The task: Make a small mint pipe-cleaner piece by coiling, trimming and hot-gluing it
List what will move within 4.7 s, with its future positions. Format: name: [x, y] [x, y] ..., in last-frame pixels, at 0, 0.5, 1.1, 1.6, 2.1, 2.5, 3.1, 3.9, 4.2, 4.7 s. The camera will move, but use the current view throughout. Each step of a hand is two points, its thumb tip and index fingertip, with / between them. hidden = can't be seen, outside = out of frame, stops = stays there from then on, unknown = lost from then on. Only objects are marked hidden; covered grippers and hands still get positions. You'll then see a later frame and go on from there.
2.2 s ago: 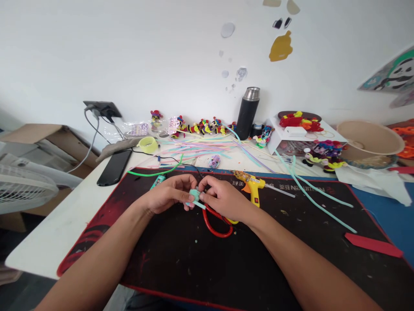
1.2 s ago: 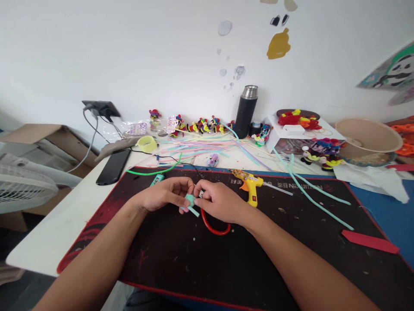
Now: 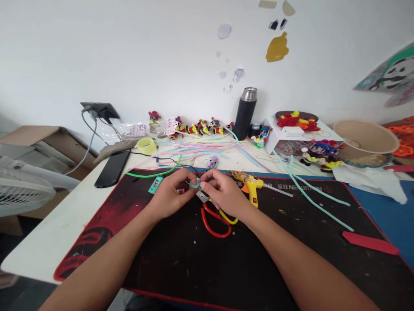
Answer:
mint pipe-cleaner coil: [195, 184] [198, 186] [199, 185] [192, 177] [192, 178] [193, 180] [197, 180] [198, 175] [198, 176] [198, 179]
left hand: [198, 188]/[195, 186] [199, 190]/[198, 190] [203, 189]/[198, 188] [198, 182]/[188, 176] [196, 184]/[188, 176] [195, 185]/[189, 177] [196, 184]/[196, 174] [199, 180]/[198, 172] [200, 183]/[198, 172] [201, 188]/[195, 176]
right hand: [201, 183]/[202, 183] [199, 181]/[202, 184] [200, 179]/[203, 184] [198, 180]/[202, 187] [197, 184]/[200, 191] [195, 186]/[203, 191] [193, 188]/[198, 190] [197, 182]/[197, 190] [197, 181]/[201, 191] [195, 184]/[200, 192]

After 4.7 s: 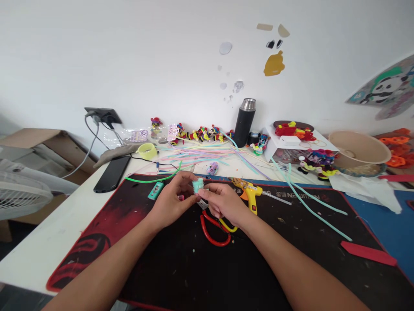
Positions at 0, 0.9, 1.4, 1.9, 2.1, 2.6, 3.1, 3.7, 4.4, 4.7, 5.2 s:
mint pipe-cleaner coil: [198, 186] [197, 186] [199, 182] [196, 184] [188, 177] [198, 184] [199, 189] [199, 188] [198, 191] [198, 192] [198, 195]
left hand: [201, 195]/[195, 182] [197, 195]/[195, 183] [200, 190]/[202, 180] [200, 191]/[203, 185] [192, 182]/[197, 179] [196, 186]/[205, 180] [201, 192]/[206, 179] [201, 190]/[205, 182] [202, 193]/[202, 187] [202, 194]/[202, 188] [201, 198]/[201, 193]
right hand: [196, 191]/[200, 199] [194, 194]/[194, 197] [197, 190]/[195, 195] [196, 193]/[193, 199] [199, 189]/[197, 197] [208, 178]/[208, 182] [203, 185]/[203, 189] [203, 188]/[205, 187] [202, 193]/[205, 190] [203, 195]/[204, 191] [204, 199]/[204, 195]

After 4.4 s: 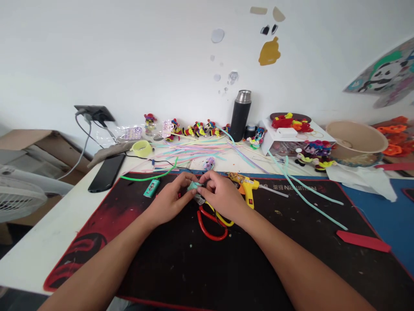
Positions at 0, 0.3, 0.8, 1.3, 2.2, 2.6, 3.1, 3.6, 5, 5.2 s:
left hand: [198, 189]/[198, 183] [198, 190]/[198, 184] [197, 194]/[197, 189] [199, 195]/[196, 192] [201, 192]/[194, 188] [198, 189]/[190, 185] [192, 186]/[185, 181] [190, 188]/[187, 182] stops
right hand: [199, 189]/[201, 185] [200, 191]/[200, 187] [201, 194]/[201, 191] [203, 196]/[201, 194] [200, 194]/[200, 192] [197, 190]/[197, 188] [198, 184]/[201, 184] [197, 189]/[198, 187] [197, 183]/[197, 184] [196, 181]/[192, 180]

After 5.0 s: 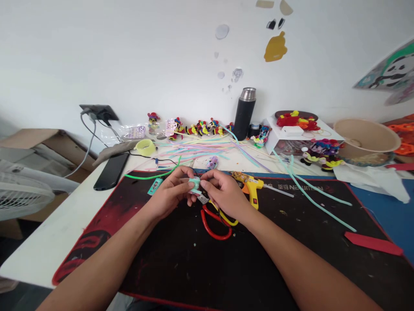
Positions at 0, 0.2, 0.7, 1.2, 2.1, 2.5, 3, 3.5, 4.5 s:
left hand: [196, 184]/[192, 178] [197, 185]/[194, 180] [200, 188]/[195, 178] [198, 190]/[193, 178] [202, 188]/[198, 180] [199, 185]/[196, 178] [201, 183]/[194, 182] [200, 180]/[195, 186] [206, 189]/[198, 182]
right hand: [201, 182]/[201, 183] [200, 180]/[196, 178] [196, 186]/[194, 184] [195, 185]/[192, 184] [196, 182]/[197, 185] [199, 178]/[195, 182] [198, 177]/[201, 188] [199, 175]/[206, 188] [204, 170]/[209, 186]

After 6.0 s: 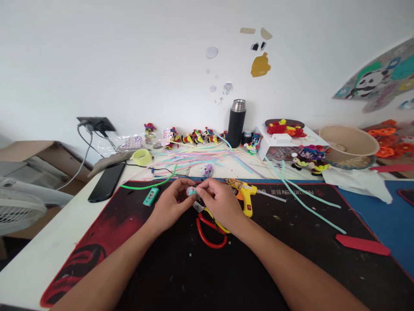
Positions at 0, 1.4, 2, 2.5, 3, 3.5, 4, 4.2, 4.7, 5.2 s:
mint pipe-cleaner coil: [191, 191] [192, 192] [189, 189] [184, 187] [184, 187] [182, 188] [176, 184] [177, 182] [175, 180] [180, 183]
yellow hot glue gun: [245, 191] [245, 191] [245, 191] [243, 196] [244, 193] [246, 193] [223, 191] [216, 184] [206, 176] [210, 178]
left hand: [198, 194]/[196, 187] [199, 194]/[192, 191] [194, 190]/[186, 188] [187, 186]/[181, 184] [187, 187]/[181, 184] [186, 188]/[180, 184] [181, 183]/[175, 181] [180, 181]/[174, 180] [179, 178]/[172, 178] [184, 180]/[176, 181]
right hand: [197, 188]/[197, 194] [197, 188]/[198, 195] [199, 186]/[197, 191] [233, 190]/[235, 195] [240, 202]/[251, 211] [243, 196]/[248, 207] [229, 195]/[222, 208] [217, 184]/[211, 196] [204, 175]/[201, 187] [199, 182]/[205, 196]

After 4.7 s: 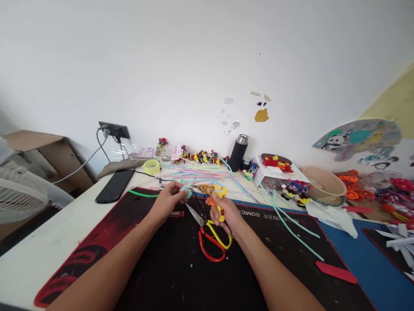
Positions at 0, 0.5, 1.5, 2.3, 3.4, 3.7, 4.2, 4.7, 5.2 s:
right hand: [215, 191]/[208, 202] [209, 197]/[210, 211] [207, 201]/[210, 216] [208, 199]/[211, 216] [207, 200]/[210, 216] [208, 199]/[212, 216] [209, 199]/[216, 217] stops

